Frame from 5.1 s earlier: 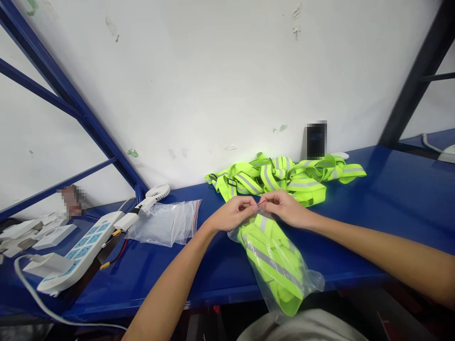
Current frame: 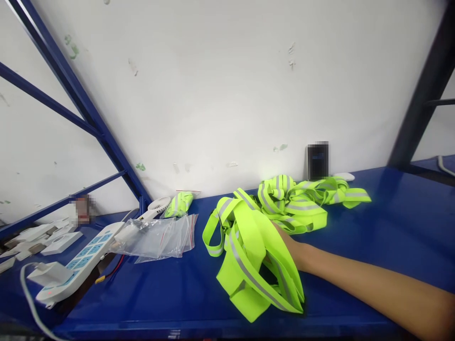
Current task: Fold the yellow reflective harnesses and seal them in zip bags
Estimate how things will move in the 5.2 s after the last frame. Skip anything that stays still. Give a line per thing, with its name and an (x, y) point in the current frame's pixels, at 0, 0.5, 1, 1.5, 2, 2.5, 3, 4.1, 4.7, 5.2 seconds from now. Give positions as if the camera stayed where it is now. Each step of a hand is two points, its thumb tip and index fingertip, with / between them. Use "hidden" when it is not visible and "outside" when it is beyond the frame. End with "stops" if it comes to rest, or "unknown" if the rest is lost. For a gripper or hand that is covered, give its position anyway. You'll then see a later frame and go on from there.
yellow reflective harness: hidden (254, 248) (237, 210) (220, 195) (215, 195) (215, 196) (232, 186) (231, 172) (264, 157) (259, 169)

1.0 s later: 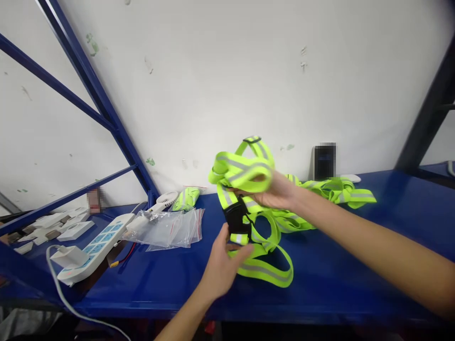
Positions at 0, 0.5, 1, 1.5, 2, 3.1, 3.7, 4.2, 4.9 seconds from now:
yellow reflective harness: (247, 204) (231, 189) (225, 189) (226, 190) (242, 181) (243, 168) (275, 154) (269, 166) (223, 157)
left hand: (253, 259)/(239, 221) (221, 152)/(224, 157) (210, 140)/(220, 152) (204, 139)/(229, 135) (221, 146)/(241, 150) (251, 193)/(260, 180) (263, 212)/(272, 206) (262, 214)/(268, 205) (208, 143)/(222, 136)
right hand: (250, 169)/(243, 178) (245, 170)/(245, 145) (236, 168)/(235, 168) (233, 177)/(234, 171) (242, 155)/(243, 151) (259, 135)/(263, 120) (293, 110)/(303, 94) (293, 119)/(291, 106) (251, 182)/(249, 187)

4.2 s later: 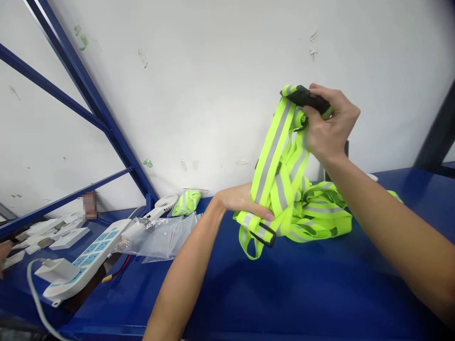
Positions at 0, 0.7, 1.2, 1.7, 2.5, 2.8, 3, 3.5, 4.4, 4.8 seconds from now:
yellow reflective harness: (281, 166) (225, 156) (252, 180) (243, 168) (255, 139) (259, 167) (257, 174) (252, 165) (246, 190) (259, 164)
left hand: (276, 223)/(280, 212) (208, 141)/(224, 133) (226, 148)/(262, 160) (226, 154)/(248, 165) (259, 168)/(257, 166) (263, 170)/(261, 164) (248, 157)/(236, 146) (250, 167)/(230, 139) (242, 167)/(230, 154) (238, 154)/(255, 160)
right hand: (307, 110)/(306, 94) (258, 185)/(257, 191) (264, 184)/(252, 190) (255, 156)/(250, 145) (269, 134)/(266, 118) (275, 144)/(268, 143) (269, 155)/(265, 158) (258, 179)/(248, 174) (270, 187)/(268, 187) (268, 165)/(258, 166)

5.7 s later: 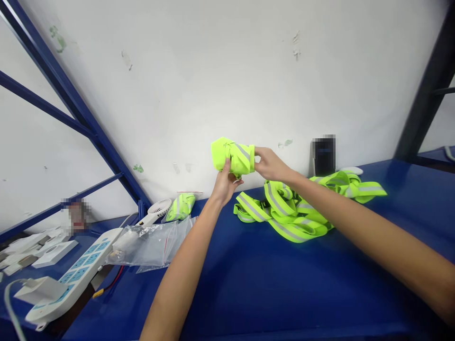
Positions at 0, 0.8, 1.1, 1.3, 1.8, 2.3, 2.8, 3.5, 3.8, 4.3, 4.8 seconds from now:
yellow reflective harness: (233, 156) (223, 174) (193, 187) (220, 195) (234, 203) (257, 218) (254, 222) (257, 237) (256, 236) (253, 251) (268, 214)
clear zip bag: hidden hidden hidden hidden hidden hidden hidden hidden hidden (173, 240) (226, 215)
left hand: (230, 158)/(239, 164) (222, 164)/(227, 165) (190, 182)/(194, 177) (218, 195)/(214, 186) (239, 214)/(231, 197) (249, 216)/(250, 212) (249, 219)/(246, 200) (249, 231)/(249, 229) (239, 223)/(244, 213) (163, 233)/(158, 243) (246, 217)/(251, 215)
right hand: (250, 163)/(245, 165) (245, 188)/(238, 190) (237, 211)/(234, 183) (221, 202)/(227, 177) (234, 199)/(243, 192) (254, 218)/(269, 205) (260, 217)/(253, 197) (251, 223)/(262, 225) (252, 216)/(266, 220) (246, 230)/(261, 232) (264, 193)/(270, 194)

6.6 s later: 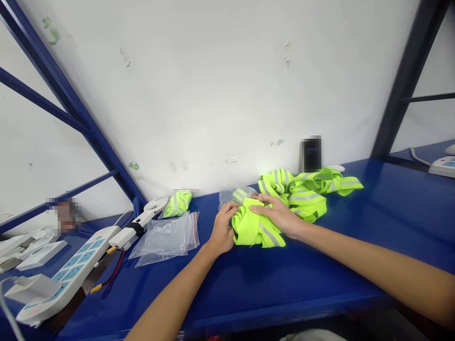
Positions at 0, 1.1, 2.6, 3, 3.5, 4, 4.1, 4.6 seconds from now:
yellow reflective harness: (255, 225) (259, 209) (257, 216) (263, 208) (265, 204) (257, 212) (251, 223) (252, 222)
clear zip bag: (235, 198) (238, 191) (235, 198) (226, 201) (221, 203) (214, 211) stops
left hand: (242, 218)/(245, 221) (230, 207)/(232, 211) (234, 210)/(239, 212) (234, 214)/(235, 221) (235, 212)/(234, 216) (232, 202)/(250, 201) (236, 206)/(240, 198) (242, 213)/(236, 196)
right hand: (251, 207)/(258, 210) (259, 192)/(270, 196) (256, 199)/(264, 201) (261, 190)/(271, 193) (264, 190)/(271, 188) (265, 234)/(261, 207) (271, 223)/(261, 189) (258, 207)/(254, 190)

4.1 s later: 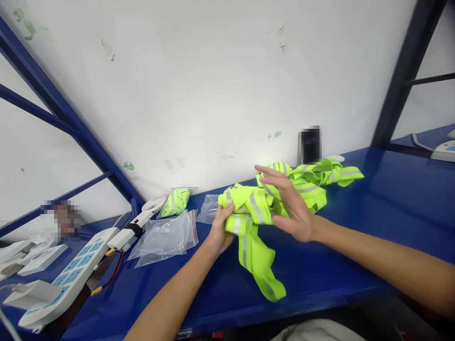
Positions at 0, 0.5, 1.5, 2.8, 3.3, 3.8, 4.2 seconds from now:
yellow reflective harness: (249, 220) (250, 219) (265, 233) (277, 254) (271, 259) (279, 260) (254, 258)
left hand: (233, 203)/(238, 194) (239, 210)/(234, 192) (224, 195)/(224, 190) (239, 206)/(243, 203) (245, 207)/(250, 200) (268, 227)/(265, 213) (248, 212)/(251, 211)
right hand: (269, 219)/(258, 185) (256, 203)/(251, 186) (265, 197)/(251, 177) (262, 199)/(251, 182) (256, 211)/(248, 201) (256, 217)/(252, 207) (261, 222)/(243, 192)

